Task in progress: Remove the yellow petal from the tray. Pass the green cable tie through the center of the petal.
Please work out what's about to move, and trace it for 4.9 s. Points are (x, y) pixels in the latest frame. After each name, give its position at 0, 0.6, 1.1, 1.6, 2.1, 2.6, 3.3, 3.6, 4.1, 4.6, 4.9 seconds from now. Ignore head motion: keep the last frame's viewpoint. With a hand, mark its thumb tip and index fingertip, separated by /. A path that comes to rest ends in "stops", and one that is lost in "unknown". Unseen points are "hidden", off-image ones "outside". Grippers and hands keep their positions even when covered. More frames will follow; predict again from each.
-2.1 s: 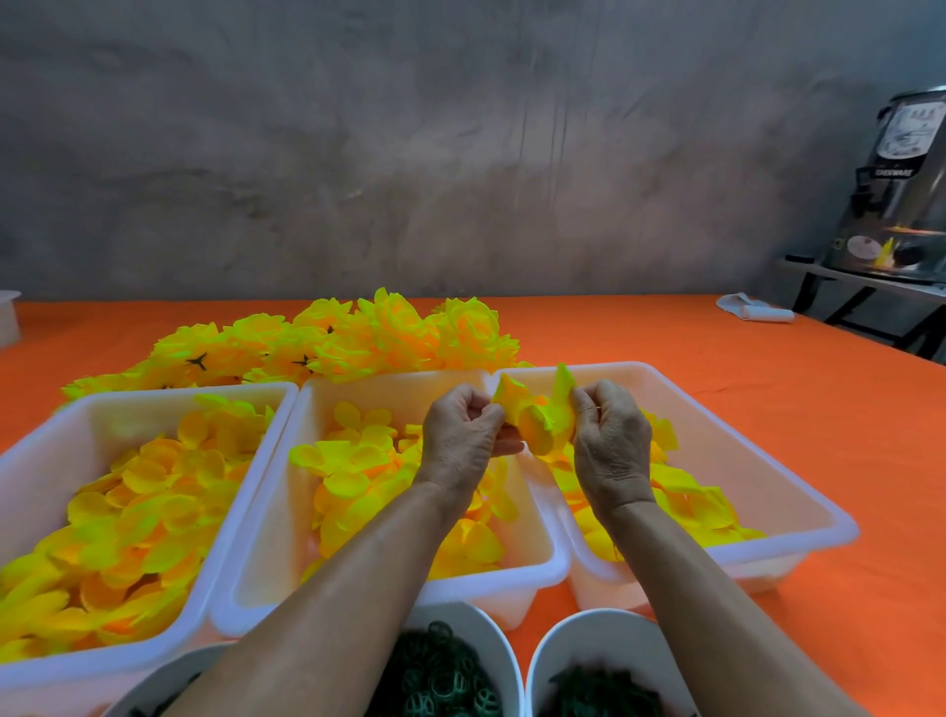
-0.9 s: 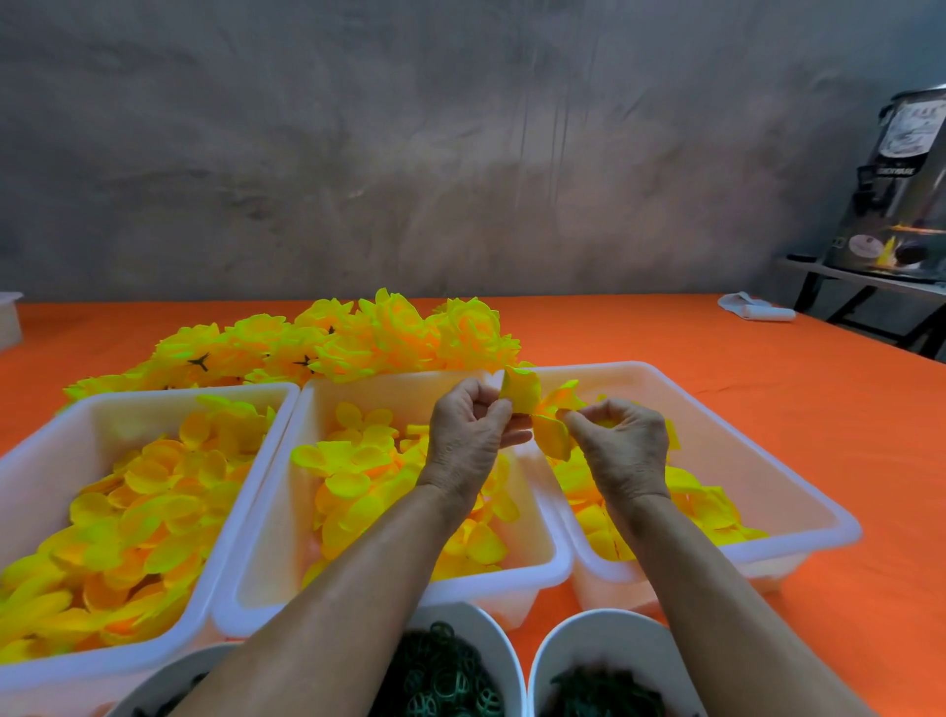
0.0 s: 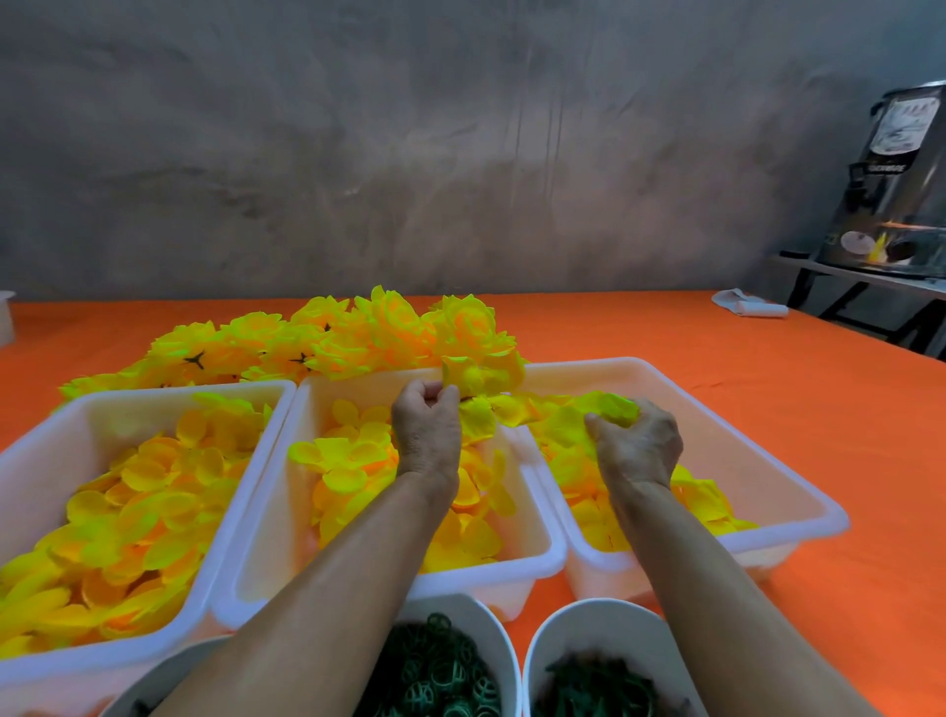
large yellow fabric petal: (488, 390) (490, 388) (557, 389) hidden hidden hidden hidden hidden hidden hidden hidden
left hand: (450, 388)/(454, 385) (459, 384)/(461, 382) (482, 382)/(481, 390) (480, 376)/(484, 393) (461, 412)/(470, 420) (203, 494)/(204, 497) (121, 672)/(117, 667) outside outside outside (174, 705)/(145, 704)
right hand: (591, 409)/(609, 405) (556, 396)/(577, 420) (574, 401)/(582, 393) (615, 411)/(631, 408) (573, 397)/(570, 392) (290, 467)/(282, 466) outside outside (163, 703)/(154, 702) (162, 679)/(158, 663) (148, 659)/(140, 660)

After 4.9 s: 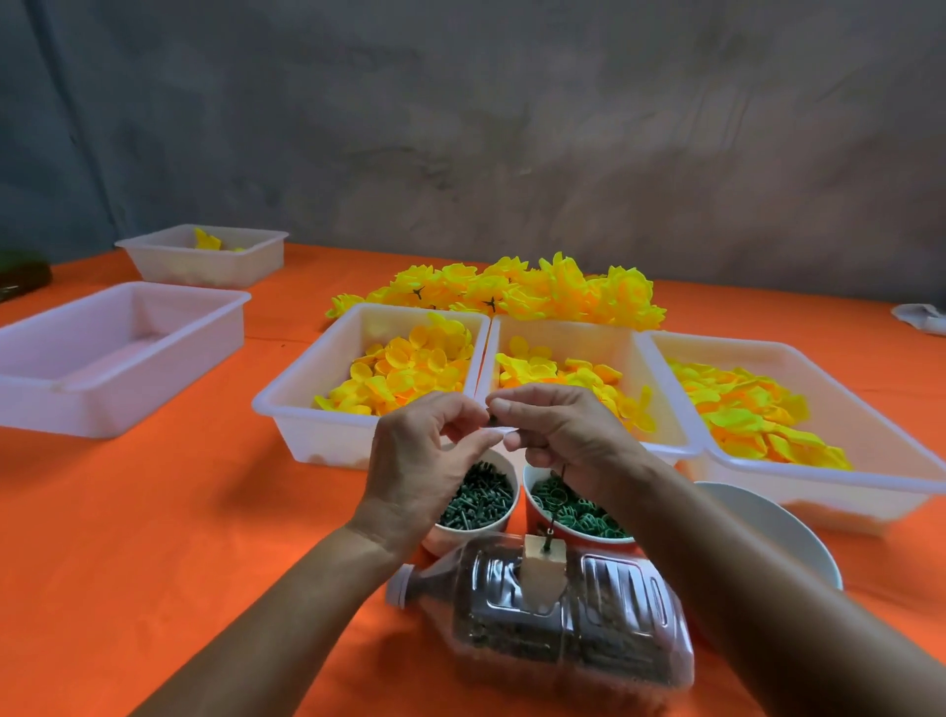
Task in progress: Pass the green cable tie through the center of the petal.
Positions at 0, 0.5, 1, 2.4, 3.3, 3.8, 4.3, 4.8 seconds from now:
small dark green plastic tube: (492, 418) (519, 398) (582, 393) (565, 447) (550, 525) (546, 543) stops
left hand: (501, 430)/(489, 426) (516, 406)/(510, 408) (573, 434)/(569, 429) (582, 474)/(574, 466) (551, 490)/(558, 482) (493, 469)/(511, 468) (393, 385)/(402, 383) (403, 404)/(407, 417)
right hand: (488, 409)/(486, 407) (518, 409)/(513, 402) (593, 409)/(577, 391) (571, 459)/(566, 457) (541, 527)/(539, 526) (537, 527)/(540, 540) (547, 537)/(538, 531) (535, 535)/(550, 546)

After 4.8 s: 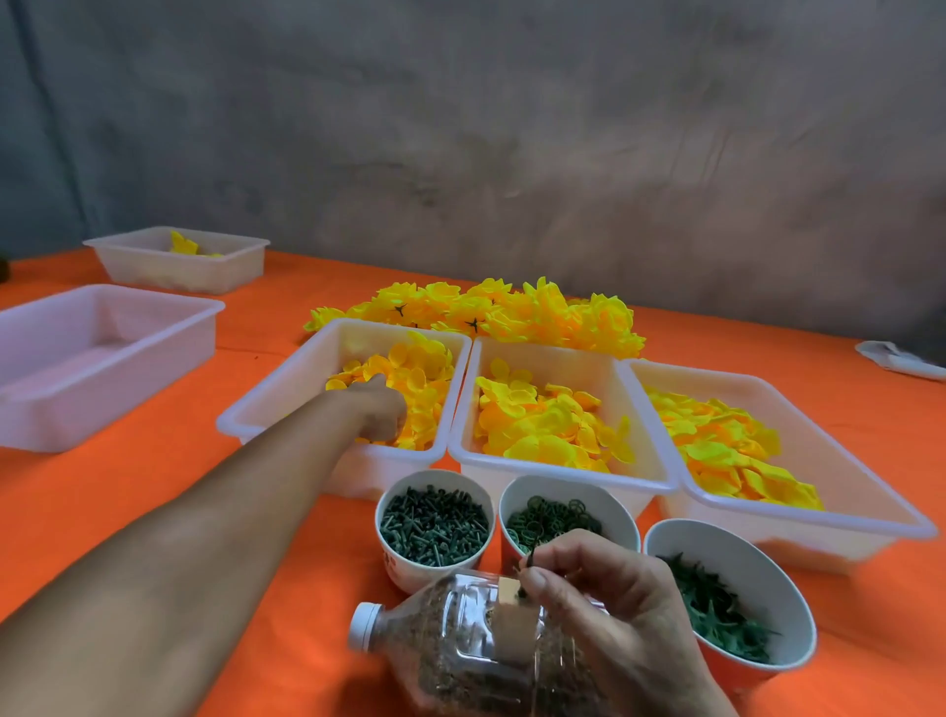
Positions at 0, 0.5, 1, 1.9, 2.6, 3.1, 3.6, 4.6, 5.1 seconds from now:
small yellow four-lobed petal: hidden hidden (459, 356) (538, 417) (556, 440) (548, 424) (548, 454) (539, 500) (536, 515)
left hand: (380, 425)/(383, 438) (390, 416)/(403, 423) (448, 376)/(454, 352) (518, 433)/(554, 417) (559, 423)/(558, 425) (562, 401)/(560, 409) (549, 447)/(553, 452) (540, 486)/(535, 500) (534, 506)/(533, 509)
right hand: (510, 580)/(525, 592) (514, 582)/(522, 583) (517, 580)/(521, 586) (540, 422)/(533, 411) (567, 444)/(542, 446) (561, 412)/(552, 425) (546, 456)/(553, 451) (535, 493)/(532, 501) (532, 512)/(533, 519)

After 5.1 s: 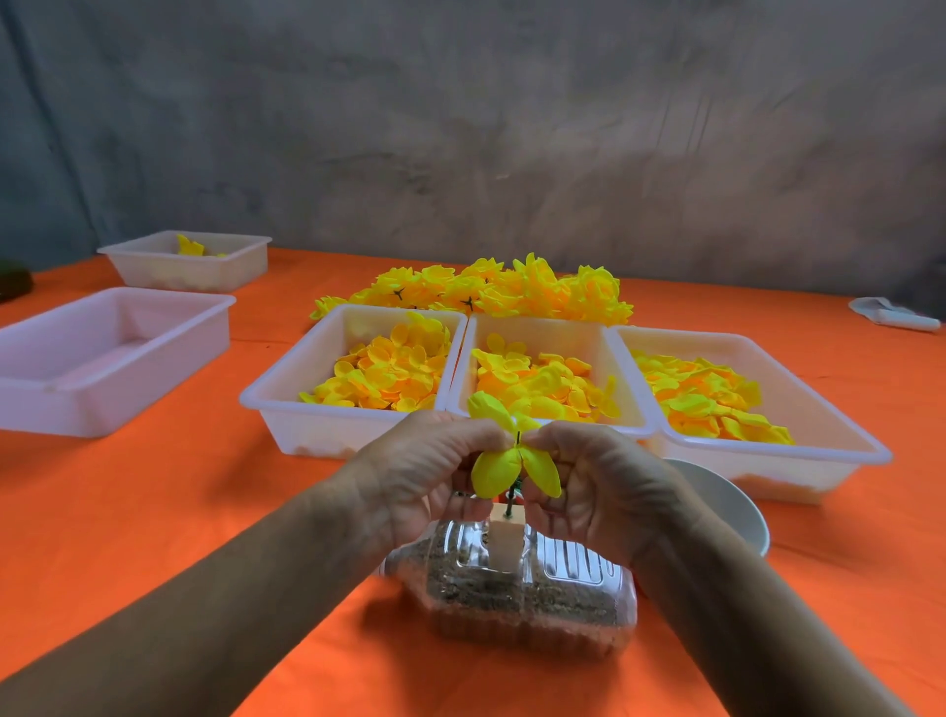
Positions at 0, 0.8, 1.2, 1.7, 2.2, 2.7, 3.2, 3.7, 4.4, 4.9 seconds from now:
small yellow four-lobed petal: (516, 446) (509, 486) (509, 490) (510, 495) (518, 510) (504, 515) stops
left hand: (514, 440)/(513, 442) (504, 482)/(509, 484) (503, 488)/(503, 491) (503, 497)/(502, 497) (517, 503)/(515, 474) (520, 500)/(512, 489) stops
right hand: (512, 444)/(512, 449) (508, 492)/(513, 476) (513, 494)/(509, 474) (510, 502)/(513, 479) (512, 497)/(523, 465) (550, 464)/(551, 448) (556, 462)/(542, 452) (528, 468)/(515, 456) (537, 466)/(512, 459) (541, 462)/(535, 455)

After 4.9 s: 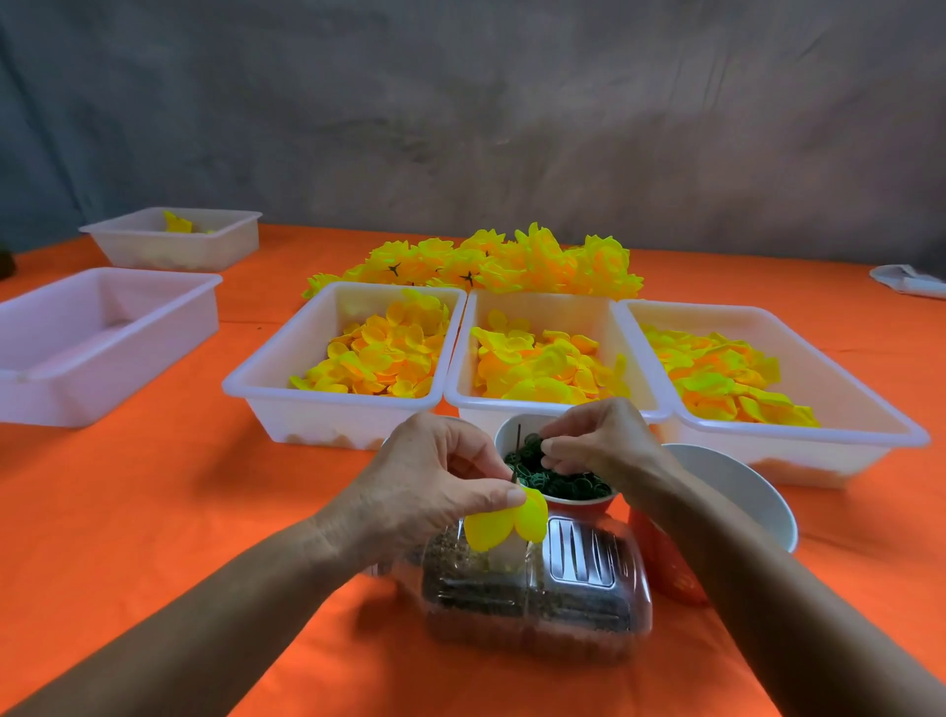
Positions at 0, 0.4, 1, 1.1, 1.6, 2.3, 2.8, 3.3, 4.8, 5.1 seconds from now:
green plastic ring spacer: (544, 448) (559, 407) (547, 409) (544, 405) (520, 417) (514, 431) (513, 441) (510, 474) hidden (511, 479)
left hand: (531, 497)/(515, 489) (526, 496)/(514, 489) (523, 492)/(508, 490) (524, 494)/(508, 491) (524, 494)/(509, 490) (524, 492)/(512, 490) (529, 492)/(516, 480) (488, 461)/(508, 463) (524, 450)/(522, 445) (522, 454)/(518, 460)
right hand: (546, 450)/(539, 443) (565, 422)/(556, 401) (553, 436)/(543, 404) (552, 431)/(544, 405) (526, 444)/(520, 410) (513, 458)/(514, 426) (498, 472)/(510, 441) (507, 502)/(508, 470) (494, 479)/(496, 469) (495, 494)/(513, 495)

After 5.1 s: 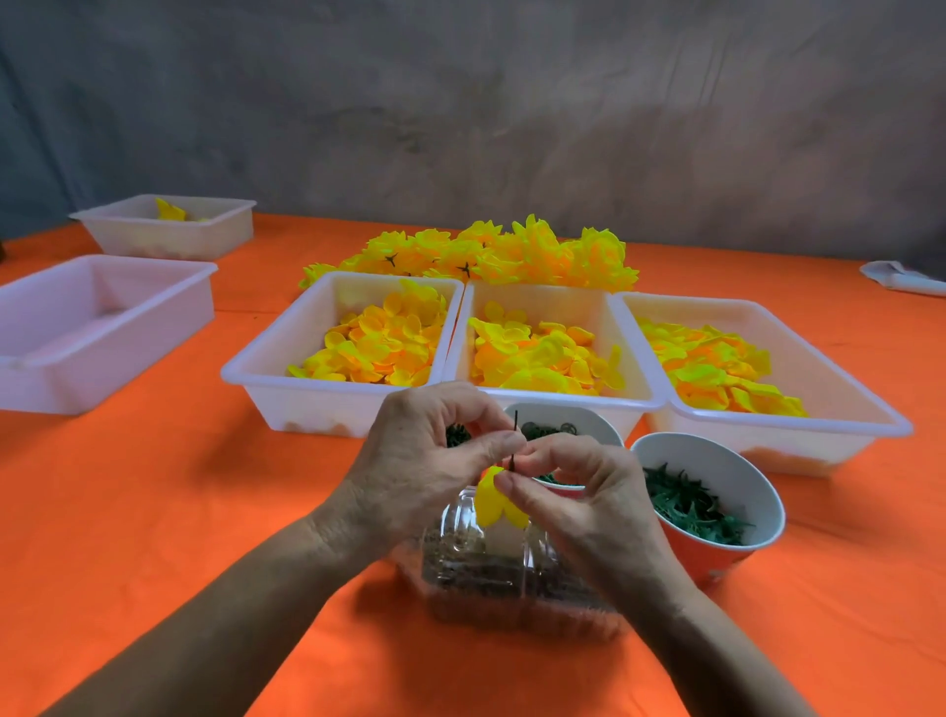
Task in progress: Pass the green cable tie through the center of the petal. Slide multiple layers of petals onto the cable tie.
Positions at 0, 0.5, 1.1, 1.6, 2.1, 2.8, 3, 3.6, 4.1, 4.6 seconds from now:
yellow petal with four round lobes: hidden hidden hidden hidden hidden hidden (506, 357) (546, 330) (546, 303) (506, 325)
left hand: (522, 441)/(518, 447) (508, 470)/(514, 465) (511, 473)/(509, 472) (532, 480)/(519, 476) (528, 481)/(514, 482) (530, 481)/(517, 475) (529, 482)/(511, 483) (525, 481)/(506, 488) (474, 362)/(465, 345) (509, 329)/(502, 323)
right hand: (494, 480)/(513, 481) (525, 489)/(513, 477) (509, 486)/(513, 486) (535, 463)/(530, 457) (559, 365)/(567, 355) (509, 359)/(542, 370) (524, 359)/(531, 358) (564, 338)/(588, 331) (564, 306)/(587, 299) (528, 315)/(547, 304)

